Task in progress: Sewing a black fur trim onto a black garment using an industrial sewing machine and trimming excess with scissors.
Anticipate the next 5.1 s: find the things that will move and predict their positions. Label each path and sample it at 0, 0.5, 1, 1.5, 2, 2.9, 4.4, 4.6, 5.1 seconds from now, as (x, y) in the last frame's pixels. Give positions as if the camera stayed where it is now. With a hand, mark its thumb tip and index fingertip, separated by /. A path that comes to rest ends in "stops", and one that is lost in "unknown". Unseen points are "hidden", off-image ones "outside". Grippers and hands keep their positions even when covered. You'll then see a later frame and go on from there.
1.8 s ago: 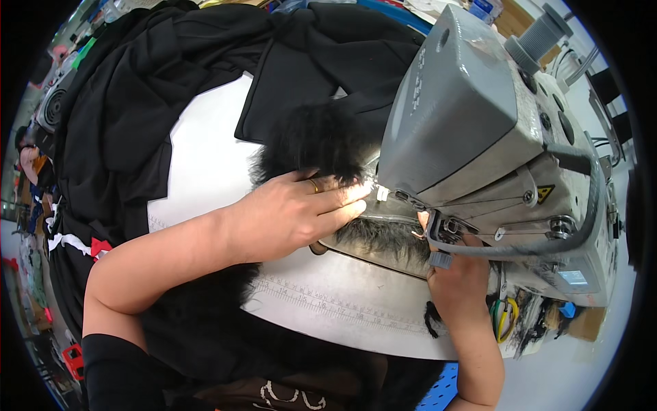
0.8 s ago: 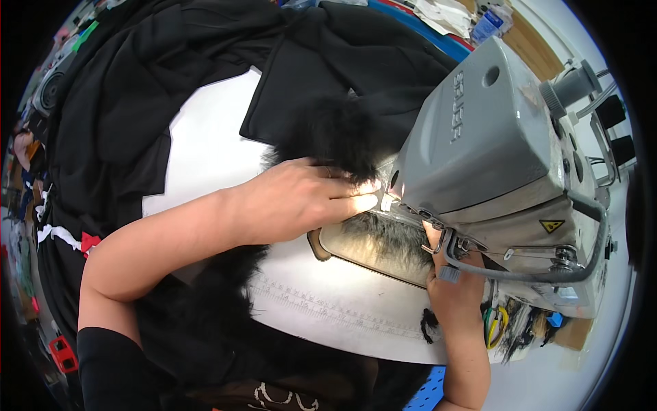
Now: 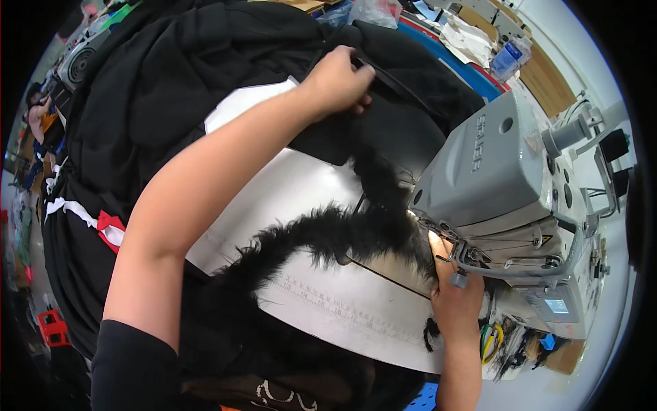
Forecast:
black fur trim strip: (344, 228) (361, 243) (356, 238) (355, 180) (345, 176) (367, 183) (330, 196) (360, 211) (364, 249)
left hand: (379, 75)/(367, 63) (337, 237)/(361, 221) (331, 226)/(356, 209) (332, 239)/(363, 221) (324, 238)/(356, 222) (354, 210)/(384, 212) (362, 86)/(362, 94) (368, 201)/(386, 186) (333, 231)/(352, 220)
right hand: (449, 284)/(437, 248) (425, 266)/(418, 240) (423, 287)/(409, 258) (429, 273)/(421, 250) (428, 282)/(407, 252) (440, 289)/(440, 273) (438, 281)/(433, 255) (433, 276)/(435, 249) (426, 288)/(427, 268)

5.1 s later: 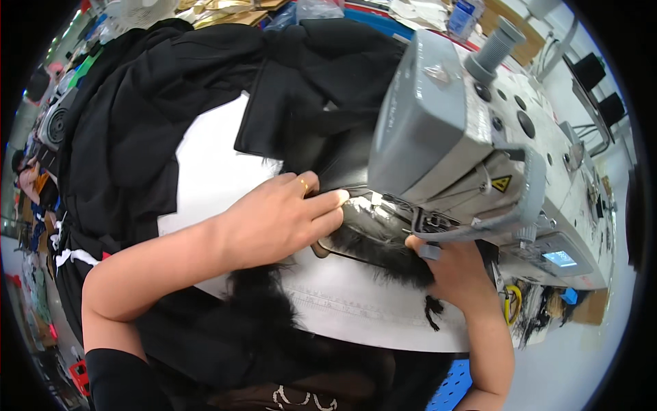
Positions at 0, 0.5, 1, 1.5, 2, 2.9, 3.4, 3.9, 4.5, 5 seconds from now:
black fur trim strip: (344, 238) (327, 222) (294, 179) (278, 180) (283, 175) (286, 255) (277, 259) (282, 258) (260, 290) (247, 284)
left hand: (308, 227)/(324, 212) (307, 215)/(324, 199) (296, 227)/(323, 215) (305, 222)/(329, 209) (317, 216)/(330, 206) (323, 218)/(345, 208) (318, 221)/(351, 208) (323, 218)/(327, 208) (324, 234)/(355, 210) (310, 230)/(343, 214)
right hand: (419, 264)/(414, 244) (396, 258)/(394, 244) (412, 258)/(391, 242) (433, 258)/(419, 249) (445, 257)/(440, 244) (448, 257)/(446, 244) (450, 256)/(453, 254) (447, 250)/(441, 239) (418, 269)/(404, 240) (401, 266)/(385, 239)

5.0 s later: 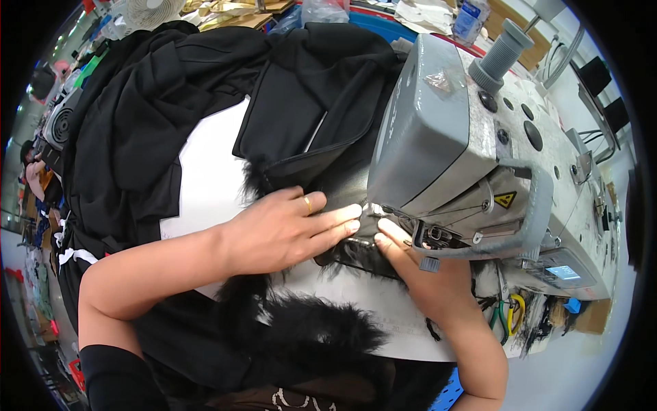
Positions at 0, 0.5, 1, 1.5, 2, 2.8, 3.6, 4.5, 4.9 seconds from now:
black fur trim strip: (246, 290) (246, 281) (248, 283) (245, 282) (247, 283) (257, 302) (294, 313) (302, 314) (303, 314)
left hand: (311, 237)/(345, 221) (325, 227)/(358, 210) (327, 233)/(361, 213) (324, 231)/(354, 210) (328, 230)/(359, 207) (321, 241)/(344, 217) (328, 224)/(340, 205) (330, 235)/(340, 210) (332, 237)/(344, 210)
right hand: (403, 273)/(388, 246) (431, 272)/(423, 243) (443, 274)/(437, 252) (436, 269)/(442, 264) (441, 267)/(452, 266) (424, 275)/(406, 248) (422, 260)/(420, 259) (425, 266)/(420, 257) (433, 280)/(419, 252)

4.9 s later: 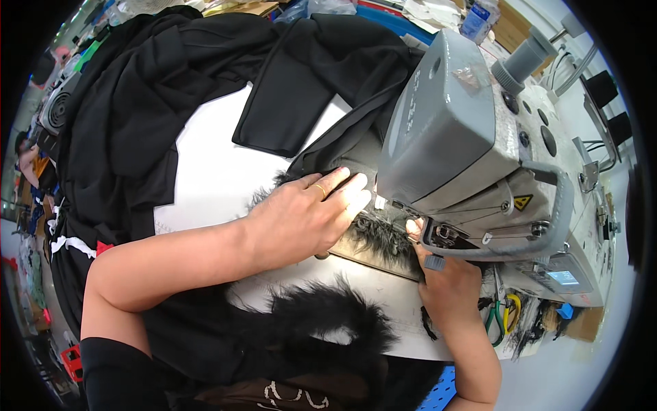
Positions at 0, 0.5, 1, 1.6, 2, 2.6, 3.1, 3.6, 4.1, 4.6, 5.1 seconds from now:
black fur trim strip: (298, 308) (298, 312) (298, 310) (293, 305) (292, 303) (295, 299) (297, 298) (297, 299) (289, 296) (289, 296) (289, 291)
left hand: (331, 231)/(344, 204) (331, 226)/(336, 205) (327, 226)/(346, 205) (318, 229)/(343, 209) (330, 225)/(355, 206) (336, 218)/(339, 211) (329, 233)/(354, 212) (329, 231)/(348, 214) (325, 227)/(348, 203) (314, 226)/(337, 211) (314, 215)/(340, 206)
right hand: (429, 278)/(417, 250) (438, 275)/(419, 237) (430, 260)/(409, 231) (432, 268)/(413, 231) (444, 268)/(442, 246) (442, 273)/(437, 244) (451, 274)/(422, 247) (451, 262)/(427, 236) (418, 256)/(394, 233) (411, 259)/(390, 240) (419, 261)/(394, 235)

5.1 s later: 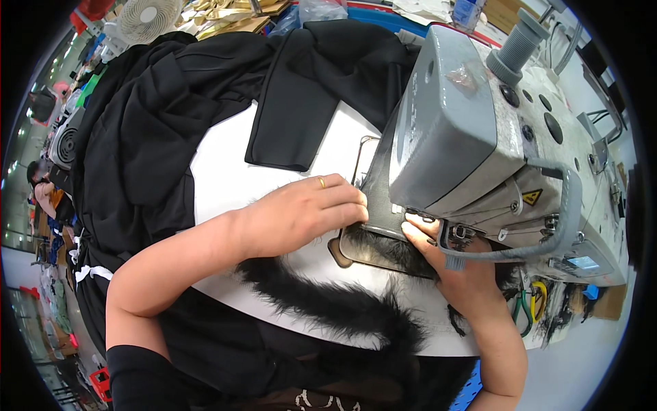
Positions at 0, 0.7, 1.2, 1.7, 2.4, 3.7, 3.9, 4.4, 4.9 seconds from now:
black fur trim strip: (316, 300) (318, 300) (328, 303) (338, 305) (339, 305) (337, 298) (334, 299) (330, 293) (317, 290)
black garment: (343, 82) (348, 85) (344, 80) (346, 82) (343, 81) (321, 82) stops
scissors with green and yellow handles: (528, 290) (528, 290) (528, 290) (528, 290) (528, 290) (528, 290) (521, 310) (405, 360) (359, 296)
left hand: (333, 225)/(357, 213) (336, 222)/(357, 212) (353, 228)/(384, 219) (360, 223)/(384, 213) (359, 224)/(381, 213) (355, 225)/(356, 213) (352, 224)/(348, 212) (348, 220)/(349, 208) (346, 222)/(341, 212)
right hand: (441, 258)/(413, 235) (442, 257)/(411, 235) (451, 260)/(446, 249) (456, 261)/(454, 249) (464, 257)/(447, 239) (531, 325)/(546, 294) (522, 341)/(542, 301) (405, 376)/(416, 345) (363, 294)/(353, 289)

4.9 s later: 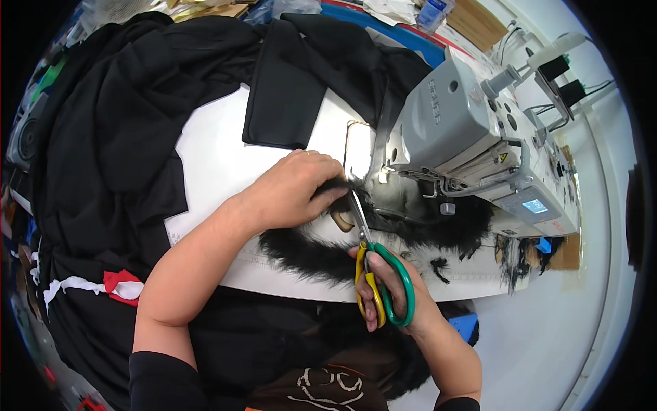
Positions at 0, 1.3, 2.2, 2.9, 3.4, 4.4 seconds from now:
black fur trim strip: (318, 259) (343, 256) (266, 332) (350, 198) (381, 219) (386, 221)
scissors with green and yellow handles: (370, 252) (477, 271) (482, 257) stops
left hand: (340, 193)/(334, 185) (290, 181)/(293, 177) (25, 209)/(26, 183) (296, 168)/(322, 159) (354, 200)/(374, 196) (354, 206)/(373, 199)
right hand: (369, 251)/(349, 254) (469, 284)/(480, 268) (379, 353)/(374, 345) (359, 219)/(362, 193) (395, 232)/(386, 210) (387, 226)/(388, 205)

